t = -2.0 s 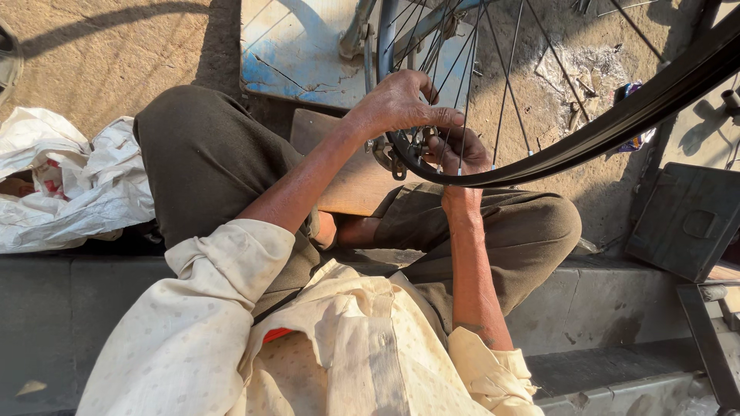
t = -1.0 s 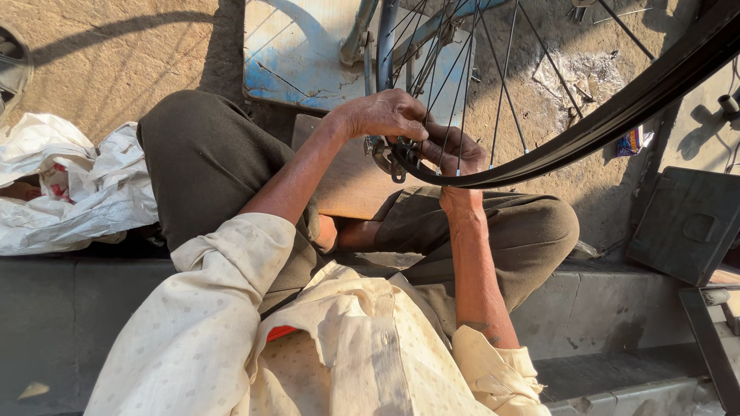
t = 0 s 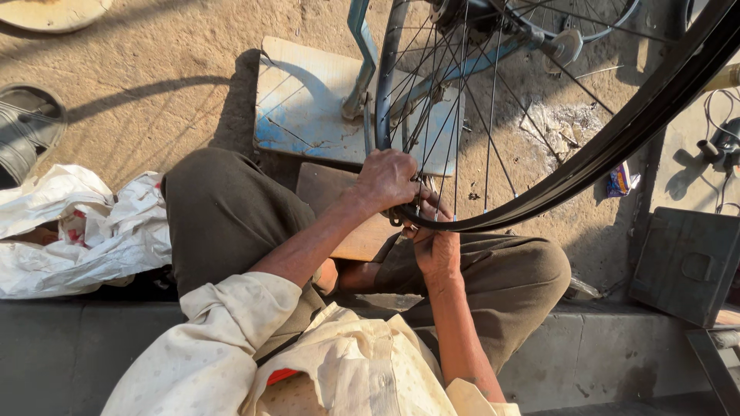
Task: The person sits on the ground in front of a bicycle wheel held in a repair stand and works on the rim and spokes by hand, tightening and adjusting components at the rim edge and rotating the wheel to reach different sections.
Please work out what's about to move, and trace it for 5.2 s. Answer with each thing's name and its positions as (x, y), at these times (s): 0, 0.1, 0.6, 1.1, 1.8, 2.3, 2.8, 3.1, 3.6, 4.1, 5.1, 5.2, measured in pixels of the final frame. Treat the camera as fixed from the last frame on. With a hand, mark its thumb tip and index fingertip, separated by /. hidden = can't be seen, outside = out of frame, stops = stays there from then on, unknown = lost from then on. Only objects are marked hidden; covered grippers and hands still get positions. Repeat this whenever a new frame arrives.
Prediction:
black spoked bicycle wheel: (515, 81) (518, 61) (519, 39) (525, 67) (505, 117) (505, 118) (506, 121) (509, 127) (511, 147) stops
small round metal spoke wrench: (419, 193) (413, 192) (409, 190) (417, 190) (443, 214) (436, 216) (489, 240) hidden hidden hidden hidden hidden
left hand: (415, 189)/(401, 184) (419, 185)/(404, 182) (407, 186)/(417, 185) (439, 171)/(428, 144) (434, 170)/(418, 143) (422, 147)/(411, 114) (372, 151)/(362, 158) (377, 168)/(372, 182) (370, 166)/(368, 185) stops
right hand: (429, 203)/(422, 191) (428, 200)/(419, 189) (418, 190)/(407, 187) (427, 182)/(423, 175) (454, 214)/(455, 203) (445, 215)/(447, 207) (510, 215)/(496, 208) (650, 208)/(621, 178) (395, 277)/(393, 257) stops

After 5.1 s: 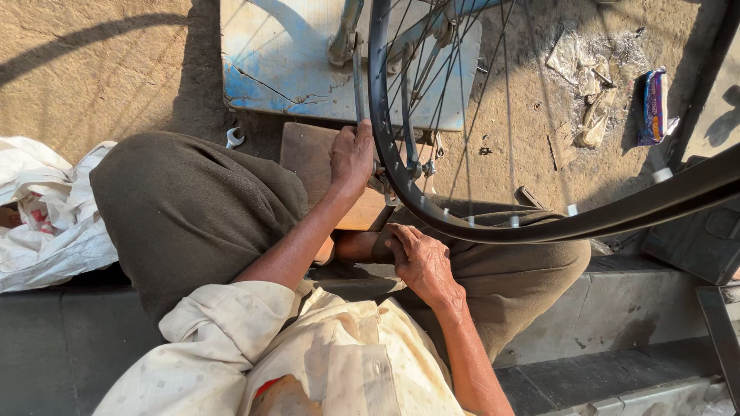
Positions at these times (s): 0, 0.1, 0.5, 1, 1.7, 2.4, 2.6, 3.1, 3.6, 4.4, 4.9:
right hand: (389, 242)/(388, 225) (389, 243)/(388, 226) (405, 239)/(406, 222) (662, 252)/(659, 223) (398, 241)/(398, 223) (397, 241)/(396, 225) (396, 240)/(396, 224) (397, 242)/(397, 225) (398, 242)/(396, 225) (397, 241)/(395, 223) (423, 215)/(433, 196)

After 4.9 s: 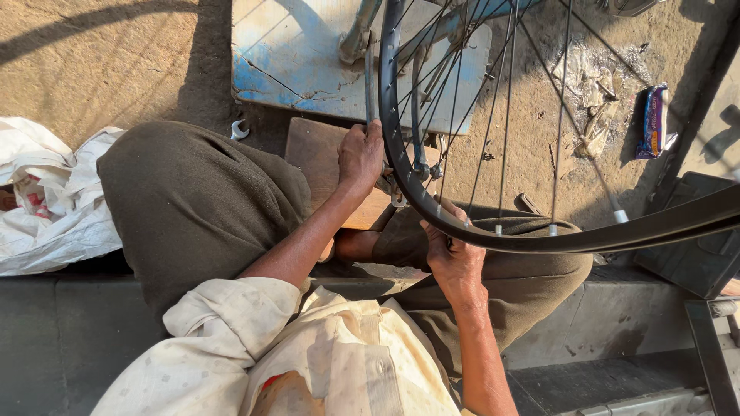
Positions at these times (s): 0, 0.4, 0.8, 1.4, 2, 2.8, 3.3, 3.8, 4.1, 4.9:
black spoked bicycle wheel: (538, 104) (536, 106) (542, 80) (549, 54) (553, 49) (551, 52) (551, 52) (551, 57) (552, 72) (551, 65)
left hand: (377, 121)/(376, 142) (377, 120)/(376, 142) (378, 112)/(376, 133) (377, 100)/(375, 121) (377, 98)/(379, 121) stops
right hand: (425, 217)/(436, 199) (577, 256)/(600, 230) (408, 221)/(414, 200) (420, 205)/(428, 188) (427, 191)/(442, 169) (418, 177)/(423, 161) (416, 175)/(421, 158) (446, 192)/(454, 180) (564, 208)/(580, 193) outside

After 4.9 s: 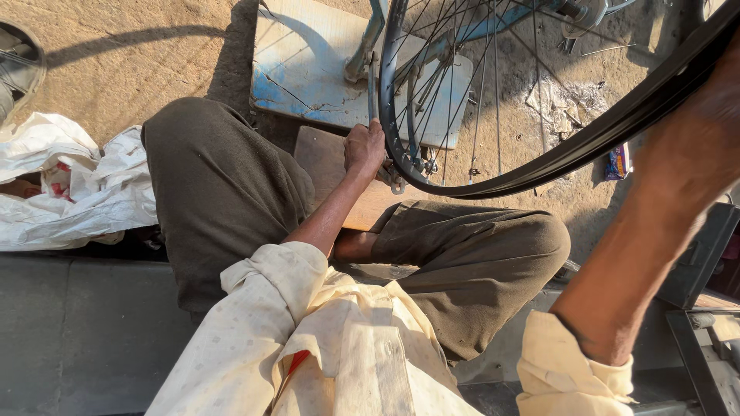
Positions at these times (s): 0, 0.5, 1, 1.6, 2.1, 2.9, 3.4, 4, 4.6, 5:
right hand: (731, 28)/(705, 8) outside (690, 76)/(696, 31) (571, 152)/(573, 135) (615, 141)/(624, 104) (424, 200)/(443, 176) (529, 179)/(544, 162) (405, 222)/(409, 207) (405, 222)/(408, 208) (411, 215)/(417, 197)

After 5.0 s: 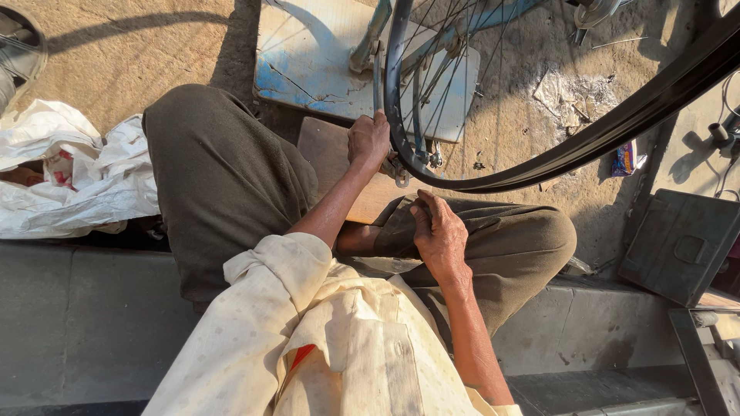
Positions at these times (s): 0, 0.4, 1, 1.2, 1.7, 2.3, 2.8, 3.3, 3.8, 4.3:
small round metal spoke wrench: hidden hidden hidden hidden hidden (442, 234) (443, 200) (446, 151) (422, 147) (418, 146)
left hand: (382, 109)/(383, 136) (381, 109)/(383, 133) (382, 110)/(378, 127) (383, 115)/(373, 120) (382, 100)/(381, 130) (439, 99)/(416, 69) (445, 124)/(428, 94) (446, 120)/(428, 103) (445, 118)/(425, 101) (430, 139)/(423, 136)
right hand: (415, 209)/(421, 191) (427, 189)/(438, 172) (421, 180)/(428, 164) (425, 181)/(428, 168) (433, 186)/(441, 172) (443, 201)/(440, 193) (452, 201)/(458, 187) (453, 157)/(460, 139) (432, 151)/(439, 135) (430, 150)/(434, 139)

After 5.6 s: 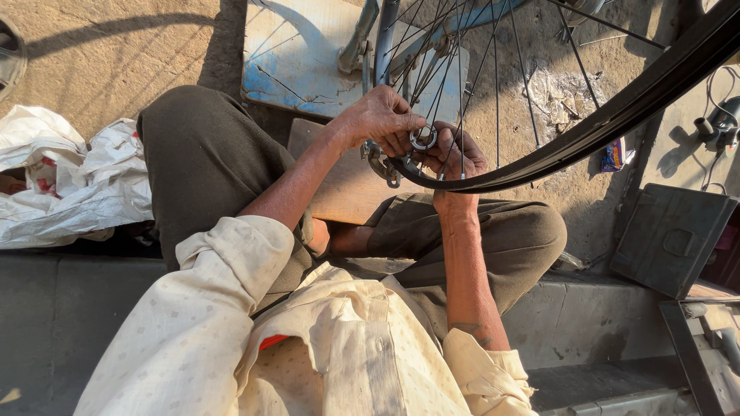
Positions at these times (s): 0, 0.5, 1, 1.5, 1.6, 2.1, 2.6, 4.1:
small round metal spoke wrench: (423, 138) (420, 138) (422, 144) (413, 145) (412, 146) (418, 158) stops
left hand: (421, 121)/(413, 131) (424, 119)/(419, 126) (426, 108)/(425, 111) (431, 129)/(429, 132) (430, 130)/(430, 131) (421, 153)/(423, 143) (411, 155)/(420, 144) (407, 153)/(424, 139)
right hand: (447, 132)/(438, 127) (440, 135)/(436, 129) (439, 141)/(443, 132) (423, 148)/(428, 139) (420, 148)/(427, 141) (434, 166)/(438, 155) (432, 178)/(433, 166) (433, 161)/(420, 152)

